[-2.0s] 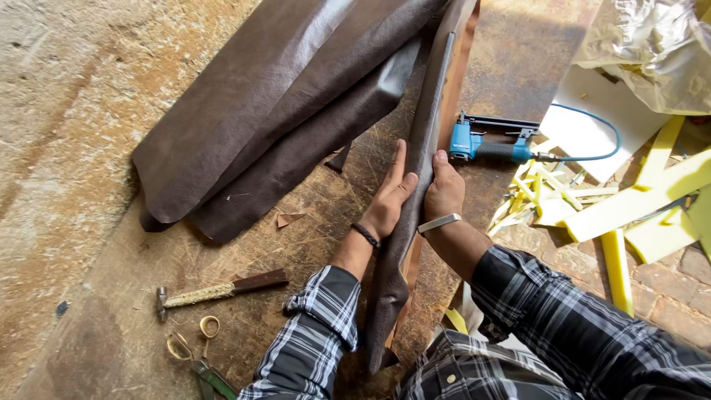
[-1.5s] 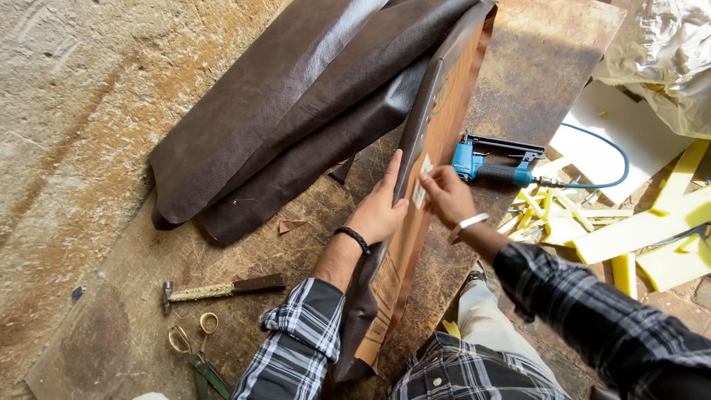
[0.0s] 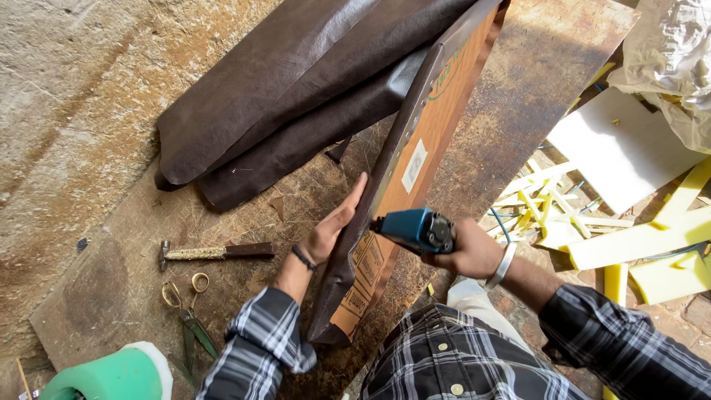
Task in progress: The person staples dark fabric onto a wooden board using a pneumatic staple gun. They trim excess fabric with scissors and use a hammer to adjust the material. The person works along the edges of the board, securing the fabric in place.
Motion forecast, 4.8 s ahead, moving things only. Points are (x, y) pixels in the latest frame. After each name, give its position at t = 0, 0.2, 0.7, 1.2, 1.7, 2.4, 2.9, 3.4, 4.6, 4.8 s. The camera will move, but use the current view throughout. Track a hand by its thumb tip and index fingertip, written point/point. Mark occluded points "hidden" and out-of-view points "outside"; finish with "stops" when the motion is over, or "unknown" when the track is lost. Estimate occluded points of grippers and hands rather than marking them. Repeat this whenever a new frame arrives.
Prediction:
plywood board covered in dark brown leather: (409, 167) (409, 167) (408, 161) (410, 161) (412, 154) (413, 158) (408, 155) (413, 150) (411, 150) (410, 159)
blue pneumatic staple gun: (416, 230) (414, 245) (434, 203) (410, 220) (405, 274) (409, 237) (399, 268) (396, 278) (489, 169) (488, 151)
left hand: (360, 211)/(362, 168) (362, 219)/(360, 180) (367, 219)/(362, 168) (368, 228)/(364, 168) (351, 239)/(346, 207) (358, 255)/(350, 198) (358, 302)/(331, 246) (357, 281)/(336, 234) (328, 292)/(306, 263) (325, 308)/(301, 281)
right hand: (428, 259)/(433, 253) (423, 278)/(427, 271) (436, 235)/(444, 230) (424, 250)/(430, 241) (415, 293)/(417, 283) (420, 267)/(426, 256) (412, 299)/(419, 295) (409, 305)/(412, 293) (497, 191)/(493, 155) (499, 176)/(480, 147)

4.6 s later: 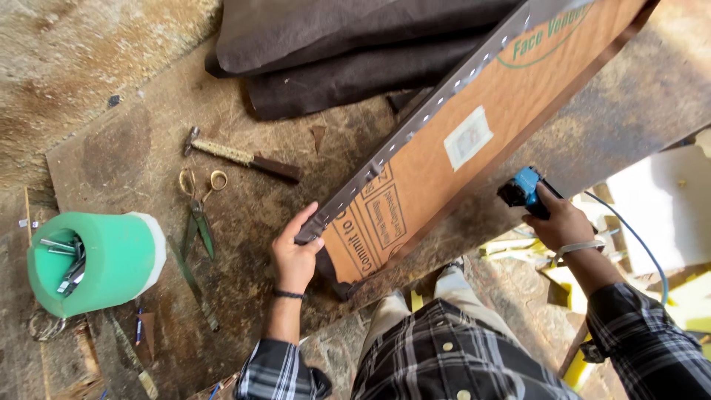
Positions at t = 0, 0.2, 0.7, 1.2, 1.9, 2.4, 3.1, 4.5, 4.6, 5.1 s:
plywood board covered in dark brown leather: (467, 138) (459, 147) (440, 157) (417, 187) (404, 225) (394, 259) (387, 250) (378, 261) (375, 257) (364, 255)
blue pneumatic staple gun: (529, 192) (538, 174) (529, 180) (429, 237) (353, 282) (353, 282) (355, 275) (259, 362) (258, 365) (256, 376)
left hand: (321, 240)/(312, 203) (312, 253)/(301, 217) (302, 240)/(290, 217) (294, 286)/(282, 282) (327, 338)/(348, 325) (343, 337)/(355, 320) (330, 322)/(317, 297) (329, 344)/(341, 317) (335, 352)/(338, 326) (337, 350)/(317, 313)
right hand: (522, 216)/(536, 181) (531, 203)/(527, 168) (524, 205)/(522, 170) (458, 247)/(453, 217) (331, 317)/(345, 319) (321, 341)/(340, 344) (401, 279)/(400, 246) (325, 337)/(333, 324) (326, 342)/(335, 330) (327, 350)/(333, 332)

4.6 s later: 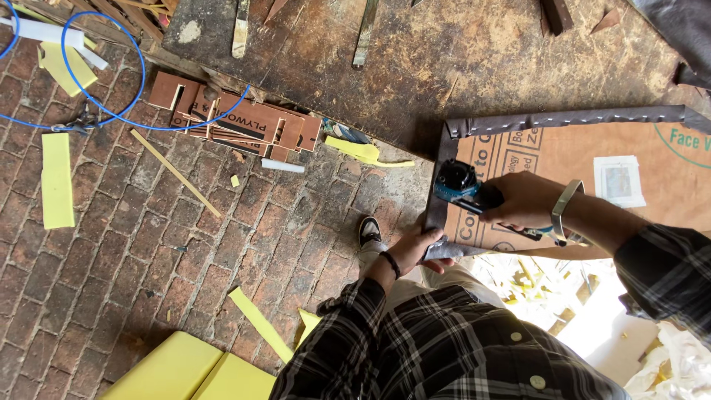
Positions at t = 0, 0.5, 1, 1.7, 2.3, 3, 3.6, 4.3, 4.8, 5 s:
plywood board covered in dark brown leather: (618, 182) (627, 173) (624, 159) (659, 142) (634, 147) (621, 155) (619, 152) (627, 132) outside outside
blue pneumatic staple gun: (469, 189) (473, 197) (515, 183) (508, 177) (664, 191) outside outside stops
left hand: (439, 233)/(435, 211) (449, 233)/(441, 184) (446, 231)/(436, 187) (441, 218)/(434, 178) (489, 180)/(501, 147) (617, 187)/(628, 165) (622, 218)/(628, 163) (582, 179)/(629, 165) outside outside
right hand: (483, 220)/(488, 215) (485, 228)/(488, 215) (508, 215)/(522, 210) (499, 209)/(504, 200) (615, 222)/(627, 209) outside outside outside outside outside

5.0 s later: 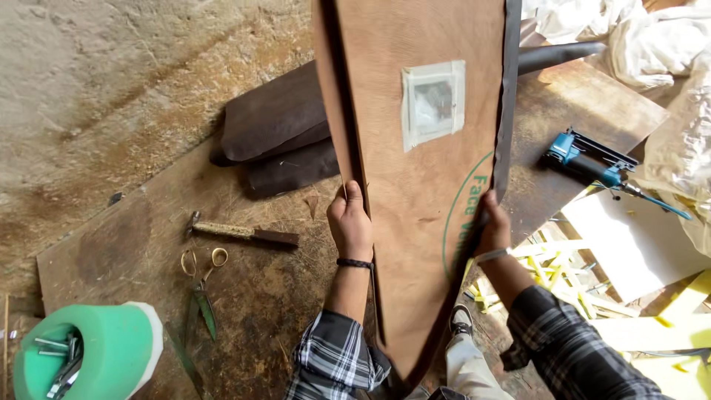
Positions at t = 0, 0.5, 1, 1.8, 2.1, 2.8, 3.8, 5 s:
plywood board covered in dark brown leather: (431, 109) (461, 157) (469, 146) (446, 160) (458, 146) (464, 141) (453, 150) (491, 112)
blue pneumatic staple gun: (587, 159) (587, 159) (587, 159) (587, 159) (587, 159) (542, 141) (511, 159) (544, 126)
left hand: (350, 179)/(362, 197) (406, 162)/(401, 167) (437, 163)/(420, 157) (440, 141)/(436, 121) (451, 151)/(432, 128) (445, 160)/(434, 129) (479, 128)/(452, 103) (542, 35)/(537, 8)
right hand: (490, 195)/(470, 189) (440, 235)/(440, 235) (451, 152)/(440, 165) (469, 140)/(452, 142) (467, 140)/(450, 145) (529, 162)/(546, 146) (507, 184)/(516, 161) (548, 41)/(531, 45)

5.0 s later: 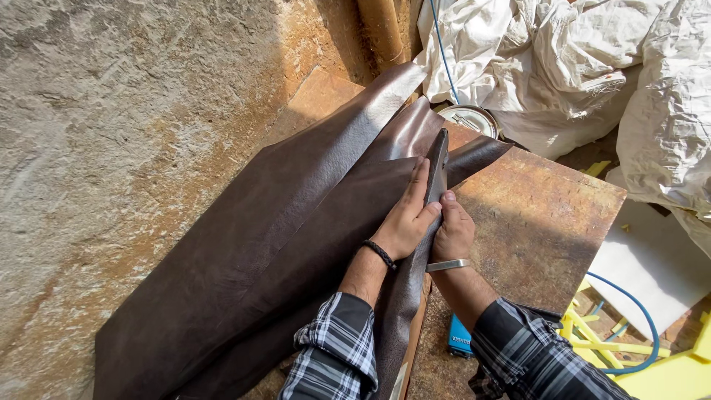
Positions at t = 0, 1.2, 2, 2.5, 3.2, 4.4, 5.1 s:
plywood board covered in dark brown leather: (398, 333) (387, 374) outside outside outside outside outside
blue pneumatic staple gun: (472, 333) (499, 203) (478, 338) (504, 271) (508, 362) outside outside
left hand: (435, 205)/(420, 160) (421, 240)/(412, 181) (407, 296)/(406, 251) (421, 292)/(411, 233) (393, 310)/(384, 286) outside outside
right hand: (450, 193)/(431, 196) (495, 222)/(496, 203) (473, 355)/(479, 342) (500, 286)/(498, 267) (494, 346)/(478, 327) outside outside

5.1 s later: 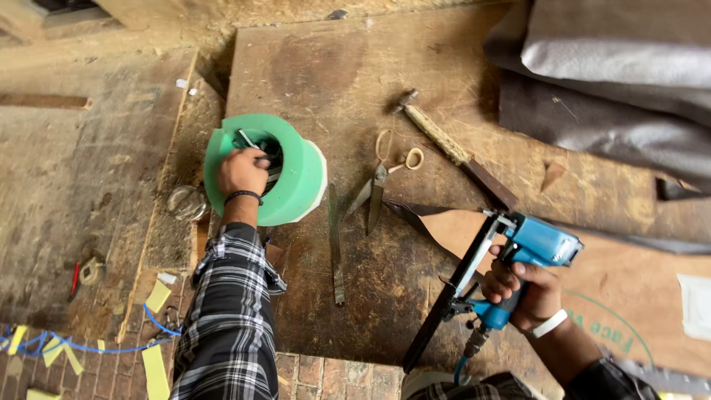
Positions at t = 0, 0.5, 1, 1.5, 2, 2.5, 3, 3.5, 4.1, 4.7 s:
plywood board covered in dark brown leather: (672, 300) (672, 300) (672, 300) (672, 300) (649, 269) outside outside outside outside outside
blue pneumatic staple gun: (513, 267) (571, 299) outside outside outside outside outside outside outside outside
strip of metal staples: (249, 142) (536, 254) hidden hidden hidden hidden hidden hidden hidden hidden
left hand: (261, 159)/(257, 152) (531, 237)/(536, 227) (636, 328)/(638, 330) outside (705, 255)/(681, 216) outside outside outside outside outside
right hand: (518, 263)/(493, 249) (586, 308)/(556, 285) outside outside outside outside outside outside outside outside

